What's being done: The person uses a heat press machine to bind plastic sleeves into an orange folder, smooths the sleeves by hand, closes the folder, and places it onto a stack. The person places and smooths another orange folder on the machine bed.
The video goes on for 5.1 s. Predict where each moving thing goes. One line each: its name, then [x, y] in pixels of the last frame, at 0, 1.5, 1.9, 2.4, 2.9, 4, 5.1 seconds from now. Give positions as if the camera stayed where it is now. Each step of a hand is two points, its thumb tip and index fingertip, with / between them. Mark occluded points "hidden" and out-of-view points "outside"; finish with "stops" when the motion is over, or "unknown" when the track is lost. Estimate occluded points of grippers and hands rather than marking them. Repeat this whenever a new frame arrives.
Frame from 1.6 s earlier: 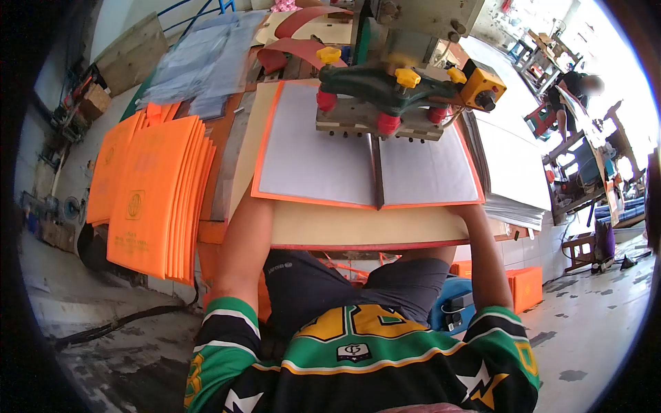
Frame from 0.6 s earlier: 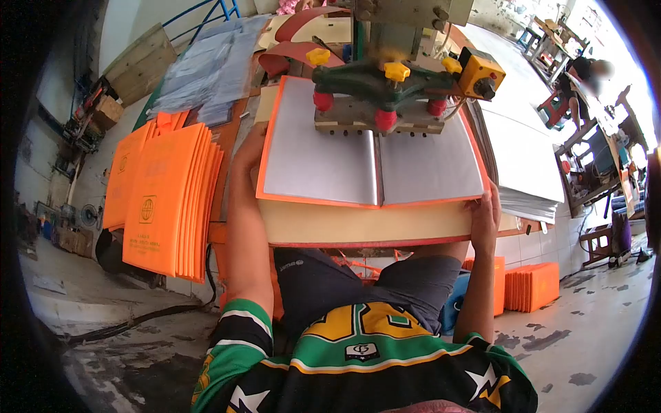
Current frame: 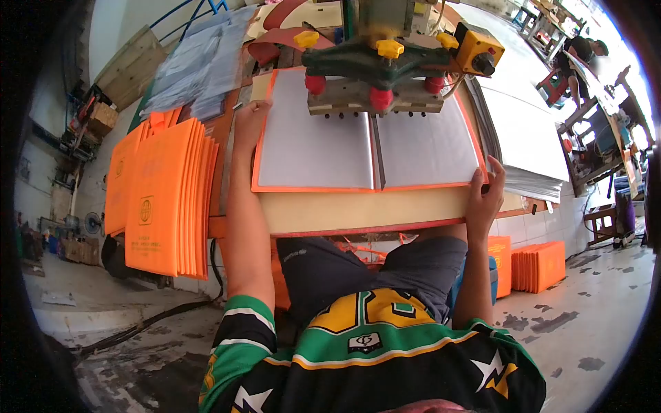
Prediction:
left hand: [267, 104]/[264, 109] [272, 105]/[271, 108] [277, 105]/[272, 111] stops
right hand: [480, 169]/[491, 157] [480, 172]/[482, 163] stops

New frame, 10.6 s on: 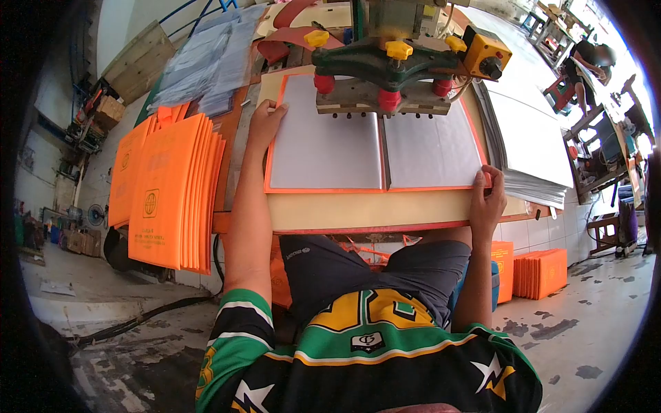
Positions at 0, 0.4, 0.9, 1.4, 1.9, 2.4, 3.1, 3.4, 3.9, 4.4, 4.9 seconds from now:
orange folder with clear plastic sleeves: [380, 130] [380, 131] [381, 131] [381, 132] [380, 133] [381, 133] [381, 132] [381, 138] [353, 193] [350, 210] [356, 209]
left hand: [287, 104]/[281, 110] [291, 106]/[282, 109] [292, 107]/[284, 109] [288, 108]/[283, 108] [289, 107]/[283, 108] [289, 108]/[283, 108] [289, 107]/[283, 108] [286, 111]/[276, 110] [239, 175]/[234, 173] [236, 210]/[232, 200] [244, 204]/[238, 192]
right hand: [481, 173]/[485, 169] [483, 172]/[486, 168] [486, 174]/[489, 168] [485, 173]/[489, 167] [484, 172]/[488, 167] [485, 173]/[488, 168] [484, 172]/[489, 164] [483, 178]/[489, 169] [470, 225]/[472, 230] [471, 245]/[476, 249] [475, 249]/[483, 257]

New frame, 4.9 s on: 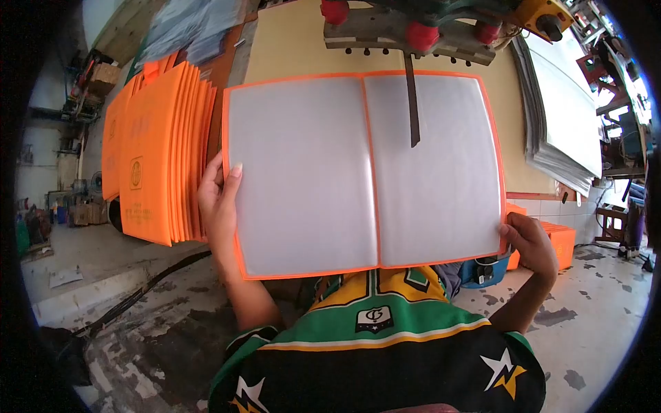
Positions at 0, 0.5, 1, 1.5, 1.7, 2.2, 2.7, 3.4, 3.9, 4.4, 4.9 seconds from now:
left hand: [236, 163]/[230, 147] [254, 164]/[236, 141] [383, 226]/[387, 184] [363, 212]/[361, 167] [357, 206]/[351, 160] [338, 190]/[324, 148] unknown
right hand: [501, 227]/[507, 236] [512, 214]/[511, 216] [481, 201]/[483, 183] [368, 249]/[367, 196] [374, 244]/[375, 192] [427, 203]/[442, 154] [436, 191]/[454, 147] unknown

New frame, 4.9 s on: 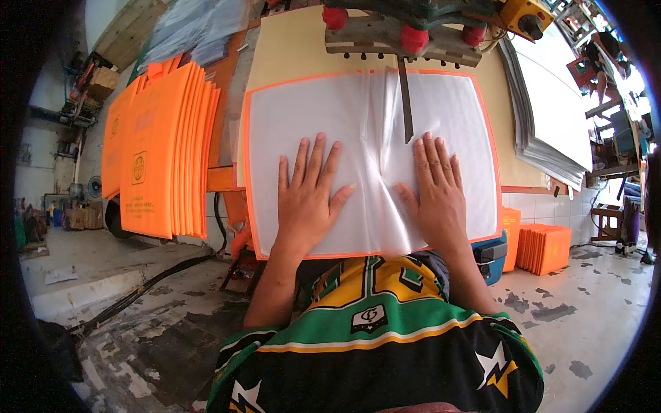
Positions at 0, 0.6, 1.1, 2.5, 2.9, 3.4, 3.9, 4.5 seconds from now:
right hand: [400, 184]/[423, 140] [390, 195]/[406, 147] [450, 178]/[475, 143] [441, 182]/[465, 146] [422, 176]/[444, 136] [430, 169]/[453, 131] [433, 187]/[458, 152] unknown

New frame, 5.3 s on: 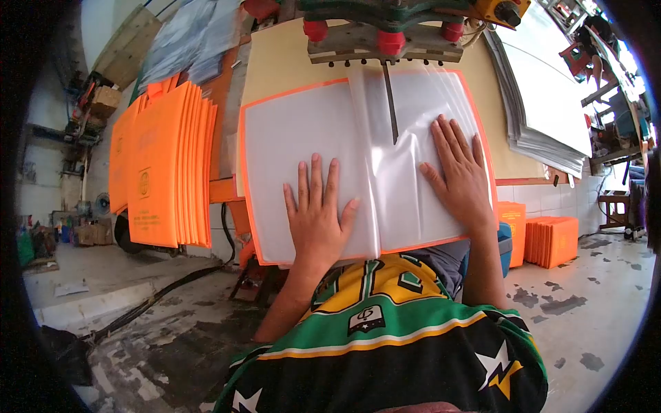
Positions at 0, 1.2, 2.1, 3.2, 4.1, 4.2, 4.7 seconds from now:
left hand: [354, 200]/[334, 160] [339, 195]/[323, 153] [337, 194]/[322, 151] [362, 192]/[350, 149] [352, 191]/[338, 149] [359, 190]/[345, 148] [333, 195]/[318, 154]
right hand: [424, 165]/[440, 122] [437, 170]/[456, 132] [437, 171]/[456, 133] unknown

